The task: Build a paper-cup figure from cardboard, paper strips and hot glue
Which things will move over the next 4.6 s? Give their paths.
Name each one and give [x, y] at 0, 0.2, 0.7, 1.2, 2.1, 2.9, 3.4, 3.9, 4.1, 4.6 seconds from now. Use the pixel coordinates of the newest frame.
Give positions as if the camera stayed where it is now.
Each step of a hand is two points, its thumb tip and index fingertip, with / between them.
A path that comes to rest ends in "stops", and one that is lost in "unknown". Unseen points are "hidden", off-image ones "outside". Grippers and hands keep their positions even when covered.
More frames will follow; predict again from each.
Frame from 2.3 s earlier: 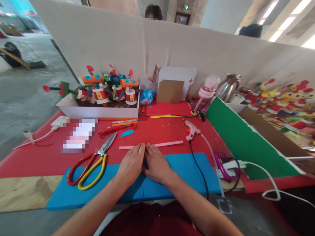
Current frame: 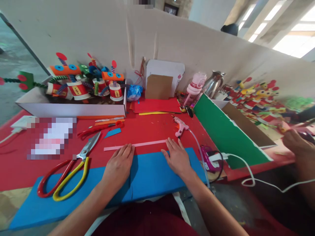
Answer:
pink paper strip: [139, 144] [141, 143] [142, 143] [137, 144] [155, 103] [165, 115] [162, 120] [158, 118] [159, 104] [165, 114]
left hand: [124, 157]/[134, 147] [135, 153]/[144, 143] [127, 152]/[131, 143] [103, 157]/[111, 150] [143, 122]/[141, 126] [143, 128]/[138, 136] [142, 130]/[134, 136] [139, 127]/[133, 132] [139, 124]/[137, 129] [140, 125]/[136, 131]
right hand: [161, 149]/[166, 139] [161, 149]/[165, 139] [161, 150]/[162, 140] [160, 150]/[162, 140] [142, 116]/[137, 119] [173, 107]/[169, 108] [192, 107]/[187, 106] [195, 106]/[187, 105] [161, 111]/[154, 109] [148, 116]/[148, 124]

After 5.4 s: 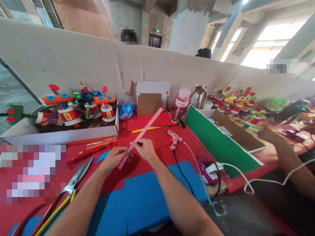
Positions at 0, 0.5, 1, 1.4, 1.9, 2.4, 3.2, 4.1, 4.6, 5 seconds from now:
pink paper strip: [142, 134] [159, 129] [142, 136] [142, 147] [145, 132] stops
stack of red and blue paper sheets: [147, 122] [147, 122] [147, 122] [147, 122] [147, 122] [147, 122] [159, 118] stops
left hand: [135, 149]/[132, 156] [132, 149]/[130, 156] [136, 149]/[133, 160] [135, 157]/[132, 169] [125, 148]/[128, 151] [133, 133]/[134, 132] [152, 125]/[150, 122] [150, 118]/[159, 119] [151, 126]/[154, 115] [150, 123]/[155, 117]
right hand: [129, 141]/[131, 148] [150, 128]/[150, 135] [131, 141]/[132, 147] [158, 126]/[158, 130] [158, 128]/[152, 131] [133, 141]/[130, 152] [134, 138]/[133, 147] stops

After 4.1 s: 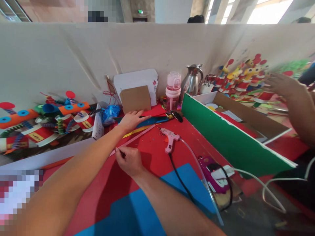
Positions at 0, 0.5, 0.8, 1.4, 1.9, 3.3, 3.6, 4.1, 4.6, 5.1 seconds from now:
light green paper sheet: hidden hidden hidden [159, 106] [158, 105] [151, 109] [153, 120] [151, 120] [154, 113] [154, 112]
stack of red and blue paper sheets: [149, 114] [149, 117] [148, 115] [144, 115] [144, 113] [144, 111] [149, 114] [150, 113] [149, 108] [147, 105]
left hand: [139, 118]/[150, 116] [142, 126]/[144, 113] [140, 124]/[145, 114] [138, 120]/[137, 121] [138, 119]/[136, 121] [137, 120]/[136, 122] [139, 124]/[139, 125] [142, 120]/[141, 120] [140, 119]/[147, 114] [138, 123]/[144, 113]

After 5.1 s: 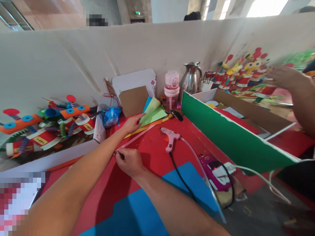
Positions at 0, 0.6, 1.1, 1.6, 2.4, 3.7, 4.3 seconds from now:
light green paper sheet: [154, 112] [154, 118] [147, 121] [140, 125] [140, 125] [131, 127] [112, 164]
stack of red and blue paper sheets: [147, 106] [150, 111] [144, 115] [138, 116] [138, 116] [139, 116] [136, 122]
left hand: [138, 124]/[144, 113] [138, 122]/[146, 117] [137, 127]/[139, 127] [132, 123]/[134, 123] [132, 124]/[134, 124] [138, 131]/[138, 131] [94, 196]/[106, 187]
right hand: [116, 152]/[119, 161] [117, 152]/[120, 161] [142, 119]/[141, 126] [142, 120]/[141, 121] [143, 120]/[142, 121] [144, 120]/[135, 115] [141, 128]/[137, 117]

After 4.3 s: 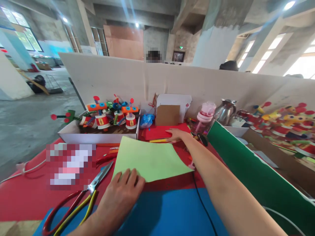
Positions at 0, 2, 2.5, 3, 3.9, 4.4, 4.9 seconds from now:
pink paper strip: [160, 147] [160, 147] [160, 147] [160, 147] [164, 144] [176, 123] [167, 137]
light green paper sheet: [148, 159] hidden [151, 182] [142, 187] [139, 190] stops
left hand: [132, 179]/[138, 177] [176, 139]/[174, 136] [174, 138]/[174, 136] [150, 167]/[151, 164] [148, 148]/[150, 148] [155, 120]/[157, 120] [150, 161]/[151, 158]

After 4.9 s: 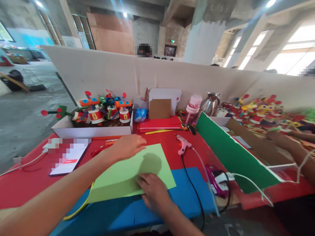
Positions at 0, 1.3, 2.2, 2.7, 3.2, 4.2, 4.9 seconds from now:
light green paper sheet: [135, 172] [138, 177] [136, 182] [135, 188] [137, 187] [142, 180] [141, 180]
scissors with red and yellow handles: [85, 195] [85, 195] [79, 179] [77, 179] stops
left hand: [145, 147]/[146, 145] [97, 189]/[110, 185] [71, 191]/[80, 179] [94, 207]/[109, 185] outside/[107, 206] [108, 175]/[106, 176] [110, 175]/[105, 177]
right hand: [140, 193]/[135, 180] [174, 196]/[170, 171] [167, 191]/[164, 192] [169, 186]/[166, 187] [171, 190]/[167, 191] [172, 173]/[174, 180] [173, 172]/[173, 175]

